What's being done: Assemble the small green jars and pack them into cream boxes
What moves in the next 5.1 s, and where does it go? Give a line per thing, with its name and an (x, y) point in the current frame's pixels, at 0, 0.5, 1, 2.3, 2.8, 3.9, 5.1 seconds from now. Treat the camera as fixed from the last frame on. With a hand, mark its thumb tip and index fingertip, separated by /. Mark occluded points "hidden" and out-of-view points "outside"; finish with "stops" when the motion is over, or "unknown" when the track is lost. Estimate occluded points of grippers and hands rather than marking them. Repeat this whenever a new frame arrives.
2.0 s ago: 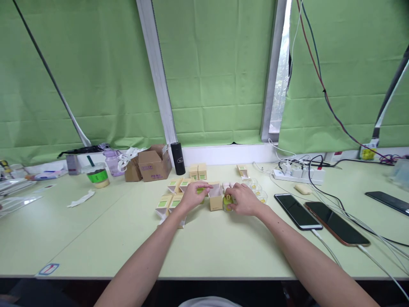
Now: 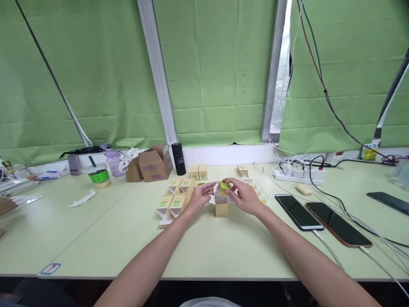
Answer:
small clear jar with green lid: (223, 188) (223, 193) (222, 197) (221, 201) (222, 202) (222, 202) hidden
left hand: (211, 199)/(217, 184) (210, 200)/(216, 185) (210, 200)/(216, 185) (211, 199)/(217, 185) (211, 196)/(216, 186) (221, 199)/(215, 186) (220, 199)/(215, 186)
right hand: (226, 190)/(223, 183) (226, 196)/(224, 189) (224, 201)/(224, 196) (223, 199)/(220, 202) (231, 189)/(226, 185) (233, 197)/(231, 185) (224, 196)/(227, 187)

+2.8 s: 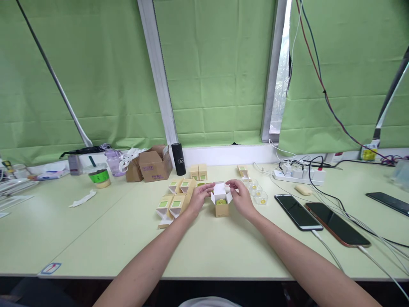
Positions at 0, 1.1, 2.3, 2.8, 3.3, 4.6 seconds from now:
left hand: (211, 196)/(216, 186) (221, 199)/(215, 186) (219, 199)/(215, 186) (220, 199)/(214, 187) (220, 198)/(218, 192) (217, 194)/(219, 191)
right hand: (231, 189)/(226, 185) (233, 197)/(231, 185) (224, 197)/(227, 187) (223, 197)/(226, 188) (223, 197)/(225, 188) (226, 201)/(224, 200)

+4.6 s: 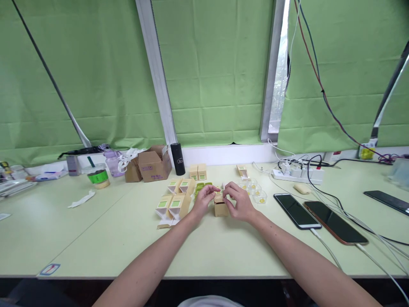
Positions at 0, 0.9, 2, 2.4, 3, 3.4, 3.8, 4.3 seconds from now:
cream cardboard box: (220, 206) (220, 205) (221, 203) (219, 202) (221, 201) (218, 188) (214, 170) (213, 174)
left hand: (217, 194)/(218, 191) (219, 199)/(219, 191) (213, 193)/(214, 190) (209, 190)/(210, 191) (222, 206)/(227, 192) (213, 192)/(222, 180) (212, 172)/(218, 163) (216, 177)/(217, 169)
right hand: (225, 201)/(223, 200) (226, 205)/(225, 204) (229, 203)/(222, 192) (231, 194)/(225, 189) (234, 197)/(228, 192) (234, 196)/(228, 190) (228, 200)/(223, 196) (226, 202)/(220, 198)

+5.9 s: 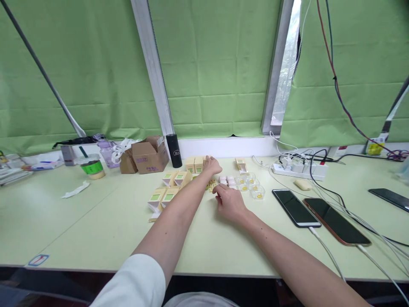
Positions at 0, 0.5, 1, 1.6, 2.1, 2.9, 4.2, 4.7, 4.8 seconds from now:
green jar lid: (194, 193) (194, 193) (194, 193) (194, 194) (200, 192) (211, 188) stops
left hand: (219, 171)/(213, 158) (203, 168)/(207, 163) (193, 193)/(194, 193) (189, 196)/(191, 201) unknown
right hand: (220, 198)/(214, 194) (220, 197)/(216, 195) (223, 196)/(218, 198) (217, 198)/(215, 194) (217, 199)/(214, 188) (218, 195)/(216, 179) stops

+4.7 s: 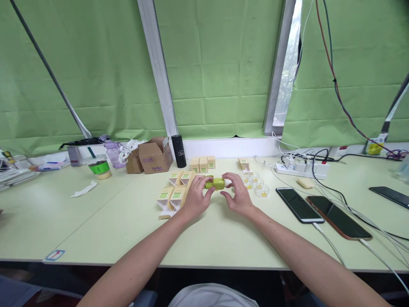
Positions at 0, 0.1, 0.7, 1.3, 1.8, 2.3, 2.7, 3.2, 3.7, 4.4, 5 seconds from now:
green jar lid: (219, 183) (219, 183) (220, 183) (219, 186) (209, 180) (211, 181) (211, 181) (216, 184) (217, 185) stops
small pale yellow lid insert: hidden hidden hidden hidden hidden (217, 188) (222, 182) (225, 179) (227, 180) (220, 184) (218, 186)
left hand: (213, 187)/(214, 181) (214, 186)/(214, 181) (211, 185)/(214, 183) (214, 191)/(221, 178) (209, 185)/(210, 174) (212, 188)/(208, 175) (213, 188)/(208, 175) (216, 191)/(213, 179) (217, 191)/(213, 179) stops
right hand: (223, 191)/(222, 178) (223, 191)/(222, 179) (223, 189)/(222, 178) (223, 188)/(221, 178) (223, 193)/(216, 187) (220, 197)/(215, 195) (227, 186)/(223, 187) (228, 177)/(226, 176) (231, 175)/(229, 177) (223, 186)/(220, 185) (225, 187)/(219, 187)

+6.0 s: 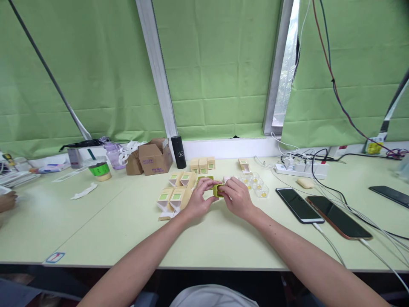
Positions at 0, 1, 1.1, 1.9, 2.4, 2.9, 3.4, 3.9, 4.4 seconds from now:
left hand: (218, 197)/(221, 184) (213, 188)/(213, 186) (213, 188)/(213, 188) (215, 188)/(214, 192) (213, 188)/(213, 191) (214, 188)/(213, 192) (213, 187)/(212, 192) (212, 186)/(210, 191) (212, 189)/(212, 182)
right hand: (222, 189)/(219, 193) (223, 192)/(218, 180) (223, 192)/(218, 182) (223, 193)/(218, 184) (222, 193)/(218, 184) (222, 193)/(218, 183) (223, 193)/(218, 183) (223, 192)/(218, 182) (224, 192)/(218, 178)

